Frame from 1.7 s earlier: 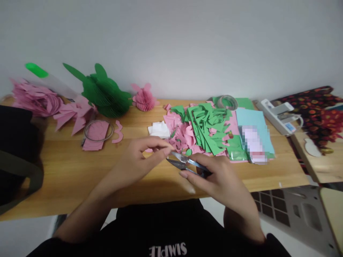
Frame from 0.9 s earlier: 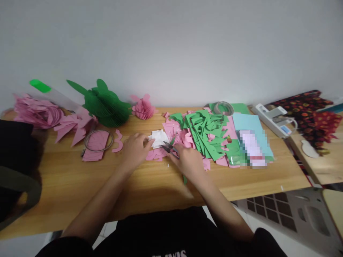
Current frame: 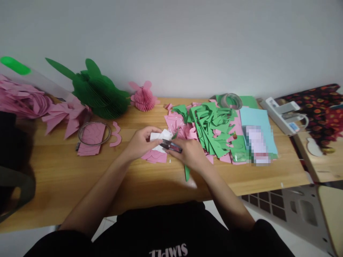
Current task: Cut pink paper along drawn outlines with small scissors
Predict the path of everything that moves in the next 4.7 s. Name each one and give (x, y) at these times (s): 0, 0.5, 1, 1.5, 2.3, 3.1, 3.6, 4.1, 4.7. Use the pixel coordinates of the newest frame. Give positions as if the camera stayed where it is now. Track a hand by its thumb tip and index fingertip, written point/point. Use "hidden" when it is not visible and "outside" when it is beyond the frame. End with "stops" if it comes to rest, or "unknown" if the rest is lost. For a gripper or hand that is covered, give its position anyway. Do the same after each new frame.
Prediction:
small dark scissors: (171, 146) (177, 145) (178, 145) (180, 146) (182, 150) (190, 147) (191, 152) (191, 153) (193, 155)
white tissue: (161, 140) (164, 142) (164, 141) (166, 144) (167, 151) (162, 147) (170, 148) (172, 156) (172, 159)
left hand: (164, 141)/(162, 134) (160, 139)/(166, 135) (159, 134)/(166, 134) (169, 145)/(169, 138) (169, 151)/(172, 146) (165, 147)/(165, 143) (175, 144)/(174, 145) (173, 152)/(178, 152) (174, 156)/(177, 156)
right hand: (167, 150)/(170, 145) (174, 151)/(175, 149) (176, 151)/(177, 150) (176, 152)/(178, 150) (178, 158)/(185, 157) (186, 155)/(187, 154) (187, 160)/(190, 158) (188, 160)/(191, 160) (189, 162)/(196, 163)

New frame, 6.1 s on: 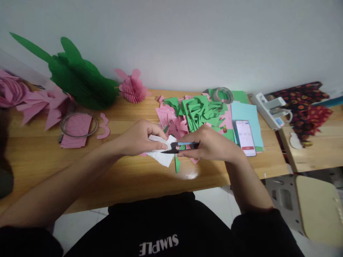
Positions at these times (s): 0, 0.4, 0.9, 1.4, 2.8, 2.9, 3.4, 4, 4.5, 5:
small dark scissors: (181, 148) (182, 149) (184, 151) (197, 156) (193, 154) (193, 154) (194, 155) (191, 156) (191, 157) (191, 159)
white tissue: (163, 150) (164, 150) (163, 155) (157, 140) (170, 158) (170, 159) (170, 160) (168, 162) (167, 162) (167, 166)
left hand: (168, 147)/(165, 147) (169, 148)/(168, 147) (166, 151)/(166, 152) (159, 137)/(153, 134) (171, 153)/(175, 152) (170, 153)/(174, 157) (173, 154)/(174, 156) (170, 155)/(174, 158) (168, 158)/(175, 157) (165, 164)/(174, 160)
right hand: (178, 155)/(177, 153) (179, 156)/(182, 156) (181, 161)/(179, 157) (197, 169)/(186, 159) (189, 163)/(187, 163) (190, 164)/(189, 163) (191, 164)/(190, 165) (188, 164)/(188, 164) (189, 166)/(187, 164) (190, 170)/(190, 168)

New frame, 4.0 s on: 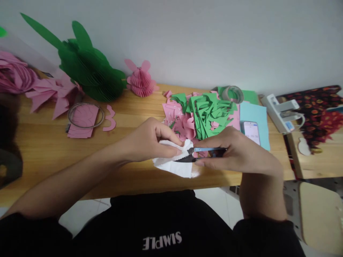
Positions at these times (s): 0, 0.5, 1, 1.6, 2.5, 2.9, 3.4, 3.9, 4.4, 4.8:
small dark scissors: (199, 154) (199, 155) (199, 158) (198, 155) (203, 152) (203, 150) (197, 147) (197, 149) (202, 148) (203, 148)
white tissue: (176, 158) (175, 159) (174, 163) (175, 159) (172, 152) (173, 150) (179, 147) (183, 145) (188, 141) (188, 143)
left hand: (178, 152)/(182, 155) (176, 155)/(183, 155) (172, 161)/(182, 157) (177, 155)/(181, 153) (178, 148)/(173, 145) (165, 154)/(178, 145) (166, 145)/(179, 153) (168, 150)/(180, 152) (170, 141)/(182, 146) (172, 153)/(178, 150)
right hand: (196, 162)/(195, 162) (198, 165)/(194, 162) (198, 169)/(197, 167) (198, 165)/(194, 163) (201, 162)/(195, 156) (200, 162)/(195, 154) (196, 157)/(193, 157) (198, 158)/(194, 158) (201, 159)/(199, 159) (204, 158)/(199, 157)

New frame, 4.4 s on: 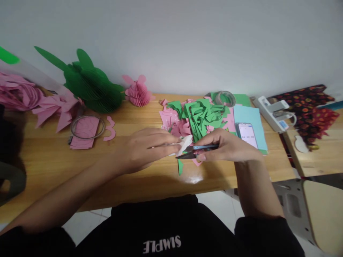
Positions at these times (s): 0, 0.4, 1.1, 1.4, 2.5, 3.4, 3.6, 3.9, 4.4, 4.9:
small dark scissors: (197, 151) (198, 151) (198, 149) (196, 149) (197, 149) (190, 147) (186, 153) (185, 156) (193, 148) (172, 146)
white tissue: (183, 146) (182, 147) (174, 148) (175, 149) (170, 144) (163, 124) (156, 124) stops
pink paper with drawn outlines: hidden hidden (151, 148) (151, 148) (151, 148) (151, 148) (151, 148) (145, 153) (137, 161) (137, 197)
left hand: (165, 147)/(178, 151) (168, 157)/(174, 155) (168, 145)/(171, 144) (171, 146)/(174, 143) (167, 143)/(169, 145) (161, 123)/(163, 120) (151, 125)/(153, 116) (137, 151)/(138, 147) (140, 143)/(136, 143) (155, 151)/(156, 150)
right hand: (196, 161)/(195, 162) (198, 161)/(195, 160) (196, 157)/(194, 159) (194, 159)/(194, 161) (194, 159)/(193, 160) (188, 152)/(194, 158) (183, 157)/(186, 161) (180, 160)/(185, 164) (182, 148)/(188, 154) (164, 157)/(170, 155)

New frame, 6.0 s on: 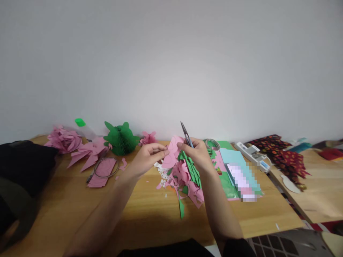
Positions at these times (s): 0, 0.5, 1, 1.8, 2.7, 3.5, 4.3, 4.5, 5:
small dark scissors: (187, 137) (179, 152) (177, 154) (179, 156) (178, 159) (181, 165) stops
pink paper with drawn outlines: (172, 153) (163, 142) (165, 152) (167, 153) (166, 155) (171, 160) stops
left hand: (171, 152)/(168, 154) (165, 143)/(162, 147) (166, 150)/(163, 158) (168, 154)/(165, 160) (168, 155)/(165, 162) (173, 156)/(169, 166) stops
right hand: (176, 143)/(188, 151) (183, 151)/(181, 165) (179, 151)/(179, 166) (181, 153)/(177, 169) (181, 157)/(178, 173) (184, 162)/(181, 179) stops

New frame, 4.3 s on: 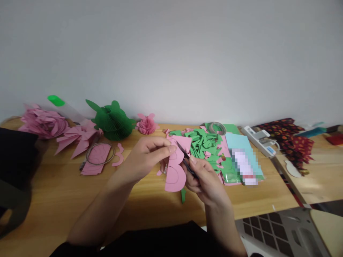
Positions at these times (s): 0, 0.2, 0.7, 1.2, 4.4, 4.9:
small dark scissors: (187, 157) (187, 157) (187, 158) (188, 154) (185, 148) (186, 156)
pink paper with drawn outlines: (177, 164) (177, 164) (176, 165) (181, 166) (185, 168) (180, 169)
left hand: (176, 149)/(174, 161) (177, 149)/(174, 162) (177, 149)/(173, 162) (179, 151)/(174, 165) (181, 151)/(171, 170) (179, 151)/(172, 167)
right hand: (191, 156)/(189, 175) (190, 155)/(191, 175) (191, 155)/(188, 174) (190, 154)/(192, 174) (187, 153)/(180, 169) (189, 155)/(189, 176)

